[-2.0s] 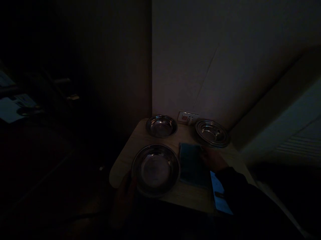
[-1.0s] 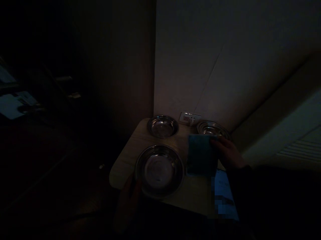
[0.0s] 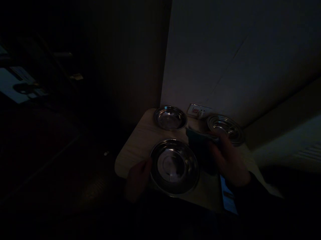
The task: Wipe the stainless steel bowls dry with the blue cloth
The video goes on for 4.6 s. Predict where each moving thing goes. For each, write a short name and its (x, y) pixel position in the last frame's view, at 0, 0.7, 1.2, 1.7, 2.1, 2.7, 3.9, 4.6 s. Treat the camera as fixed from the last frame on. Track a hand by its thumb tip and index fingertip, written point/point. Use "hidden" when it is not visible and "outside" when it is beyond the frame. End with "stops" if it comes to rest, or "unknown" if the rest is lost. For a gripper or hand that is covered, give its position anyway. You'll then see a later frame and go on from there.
blue cloth: (203, 148) (187, 158) (188, 158) (188, 157) (187, 157) (188, 159) (186, 153) (186, 155)
left hand: (151, 157)/(153, 168) (151, 157)/(154, 153) (151, 157)/(154, 154) (152, 155)/(153, 149) (151, 153)/(155, 148) (151, 153)/(154, 148) stops
right hand: (205, 144)/(201, 137) (174, 176)/(170, 171) (170, 167)/(167, 159) (175, 171)/(168, 163) (170, 170)/(165, 166) (168, 174)/(164, 173) (162, 166)/(159, 166) (161, 163)/(158, 163)

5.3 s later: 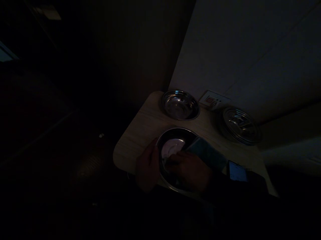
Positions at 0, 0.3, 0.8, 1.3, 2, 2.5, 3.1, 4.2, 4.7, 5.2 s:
blue cloth: (201, 153) (198, 148) (198, 149) (201, 152) (195, 149) (199, 152) (198, 150) (196, 144) stops
large stainless steel bowl: (181, 161) (179, 158) (180, 159) (180, 160) (177, 159) (178, 159) (178, 157) stops
left hand: (155, 147)/(157, 139) (155, 147)/(157, 138) (155, 146)/(157, 138) (156, 146)/(158, 138) (153, 146)/(154, 139) (153, 146)/(154, 139) (154, 147)/(156, 139) (156, 150)/(154, 143) (159, 140)/(160, 132) (158, 141)/(158, 133)
right hand: (170, 170)/(166, 170) (167, 156)/(163, 155) (169, 164)/(164, 163) (173, 171)/(168, 170) (167, 168)/(164, 169) (172, 172)/(169, 175) (172, 164)/(168, 164) (176, 167)/(168, 163) (179, 167)/(172, 165) (175, 167)/(170, 165)

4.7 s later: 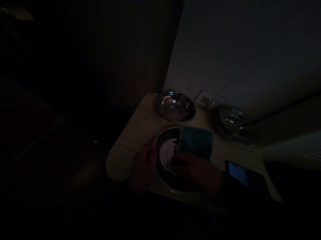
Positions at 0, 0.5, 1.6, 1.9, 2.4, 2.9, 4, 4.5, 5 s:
blue cloth: (194, 146) (192, 146) (195, 148) (194, 149) (197, 157) (196, 150) (194, 156) (194, 152) (193, 149)
right hand: (177, 172)/(170, 170) (173, 173)/(168, 171) (166, 164)/(162, 164) (165, 162)/(161, 160) (165, 167)/(162, 167) (166, 161)/(161, 159) (164, 170)/(161, 170) (166, 165)/(163, 164) (168, 162)/(164, 162)

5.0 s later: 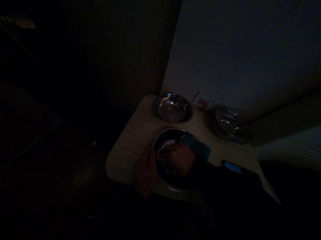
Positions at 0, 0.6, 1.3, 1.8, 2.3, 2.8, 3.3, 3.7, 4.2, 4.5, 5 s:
blue cloth: (191, 149) (194, 153) (191, 148) (193, 147) (192, 146) (189, 147) (192, 150) (190, 149) (193, 153) (191, 154) (188, 158)
right hand: (166, 161)/(162, 161) (173, 169)/(168, 170) (169, 164)/(165, 163) (183, 171)/(174, 167) (177, 171)/(171, 168) (169, 163)/(165, 161) (169, 163)/(165, 162) (168, 163)/(163, 161) (166, 164)/(161, 161) (165, 164)/(161, 162) (164, 165)/(160, 164)

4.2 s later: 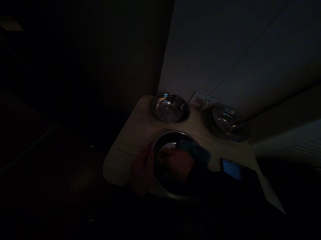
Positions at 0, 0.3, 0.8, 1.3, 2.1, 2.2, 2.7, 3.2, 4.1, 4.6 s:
blue cloth: (191, 153) (189, 155) (187, 158) (187, 154) (181, 160) (182, 158) (182, 156) (186, 155) (187, 152) (189, 156)
right hand: (165, 166)/(160, 163) (164, 166)/(160, 164) (162, 167)/(158, 166) (160, 160)/(156, 160) (156, 159)/(149, 160) (157, 157)/(150, 158) (158, 165)/(152, 163) (162, 162)/(157, 159) (165, 160)/(159, 157) (169, 163)/(163, 160)

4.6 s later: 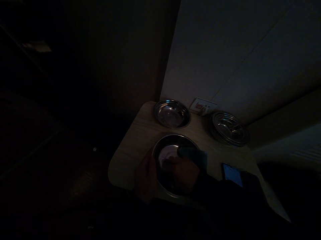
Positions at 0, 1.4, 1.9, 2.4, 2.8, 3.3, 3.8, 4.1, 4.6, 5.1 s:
blue cloth: (190, 159) (190, 154) (185, 156) (183, 156) (182, 156) (181, 156) (184, 151) (183, 155) (185, 149) (181, 151)
left hand: (152, 156)/(153, 148) (152, 156)/(150, 147) (152, 159)/(149, 155) (152, 154)/(151, 142) stops
right hand: (170, 166)/(164, 163) (177, 163)/(170, 160) (182, 177)/(172, 164) unknown

